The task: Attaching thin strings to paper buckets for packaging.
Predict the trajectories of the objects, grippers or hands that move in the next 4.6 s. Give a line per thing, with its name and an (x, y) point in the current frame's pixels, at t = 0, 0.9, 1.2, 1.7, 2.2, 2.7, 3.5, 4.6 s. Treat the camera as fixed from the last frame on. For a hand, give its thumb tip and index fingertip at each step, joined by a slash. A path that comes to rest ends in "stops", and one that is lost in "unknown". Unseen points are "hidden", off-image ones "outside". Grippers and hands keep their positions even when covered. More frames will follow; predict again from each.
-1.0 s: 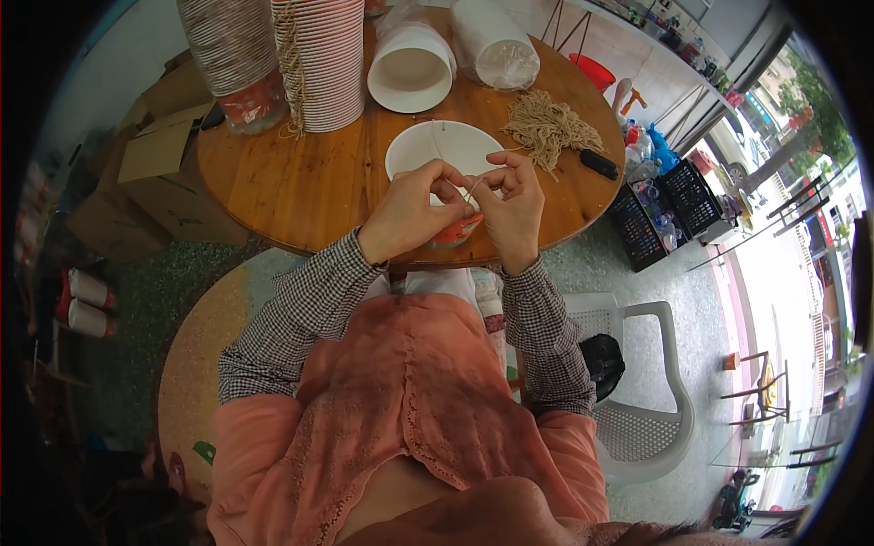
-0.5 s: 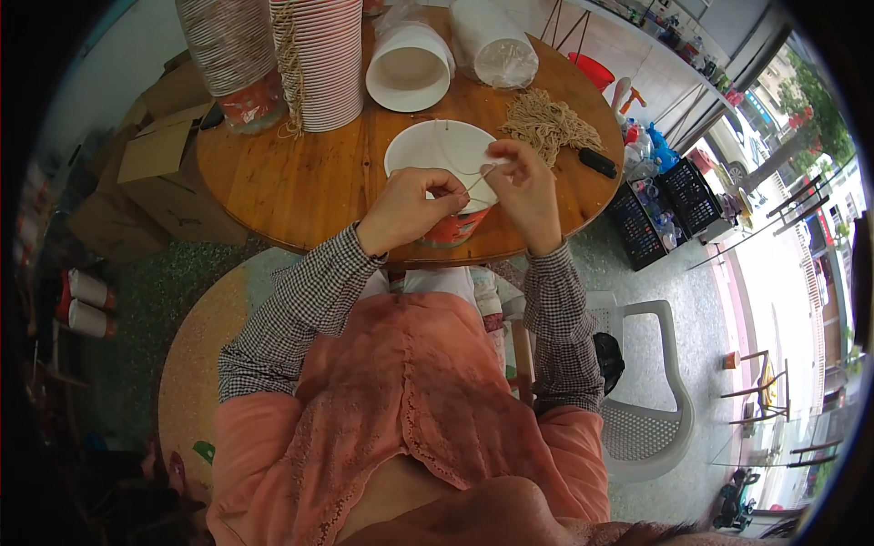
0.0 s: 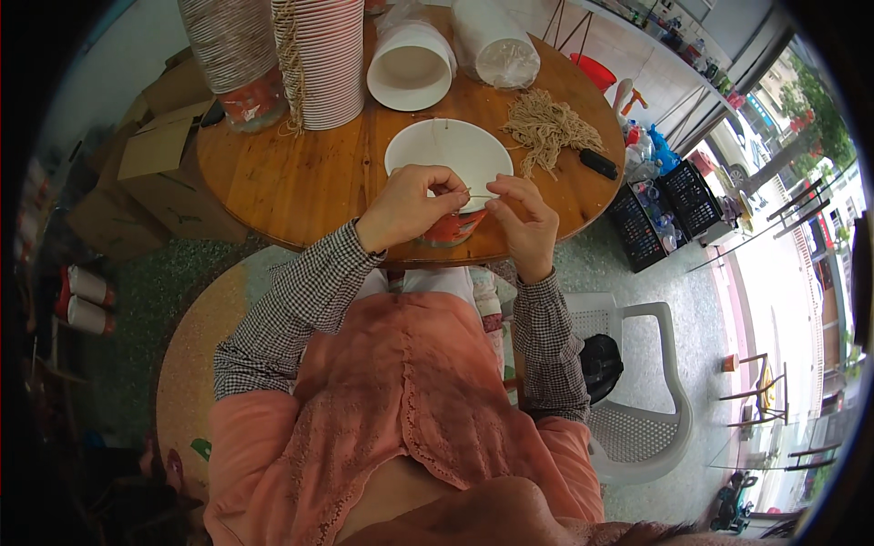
red and white paper bucket: (448, 176) (451, 178) (450, 179) (453, 177) (457, 178) (462, 177) (462, 177) (476, 182)
thin beige string: (478, 194) (470, 192) (470, 193) (465, 189) (468, 187) (467, 177) (471, 176) (484, 190)
left hand: (466, 199)/(462, 198) (465, 201)/(464, 199) (457, 203)/(455, 201) (457, 177)/(457, 174) (475, 195)/(475, 181) (471, 190)/(468, 181) (460, 191)/(466, 180) (477, 190)/(473, 182)
right hand: (490, 204)/(495, 189) (482, 190)/(484, 183) (490, 184)/(490, 179) (487, 191)/(492, 186) (477, 184)/(483, 184) (475, 183)/(478, 186) (478, 189)/(476, 180) (492, 197)/(496, 190)

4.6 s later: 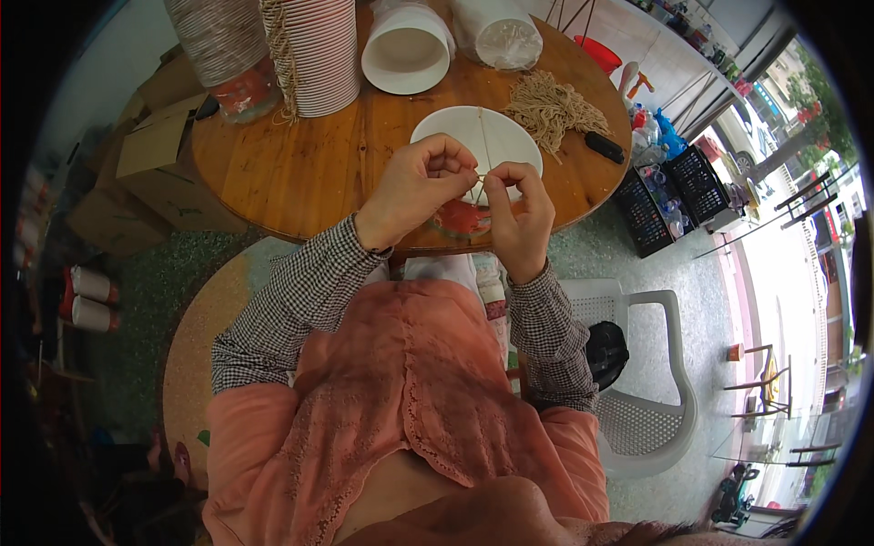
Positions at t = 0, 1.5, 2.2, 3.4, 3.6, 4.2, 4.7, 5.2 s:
red and white paper bucket: (474, 168) (476, 166) (477, 168) (476, 168) (478, 170) (475, 170) (479, 170) (463, 153)
thin beige string: (482, 176) (484, 173) (488, 171) (494, 180) (493, 185) (490, 170) (511, 171) (486, 195)
left hand: (475, 176)/(471, 168) (478, 179)/(482, 182) (481, 175)/(485, 176) (476, 211)/(479, 205) (474, 219)/(476, 216) (479, 177)/(478, 179) (470, 202)/(468, 200) (441, 188)/(451, 179)
right hand: (491, 183)/(495, 176) (491, 179)/(486, 175) (496, 182)/(496, 174) (507, 177)/(510, 168) (508, 176)/(511, 168) (506, 177)/(504, 160) (569, 151)/(567, 138) (529, 213)/(523, 193)

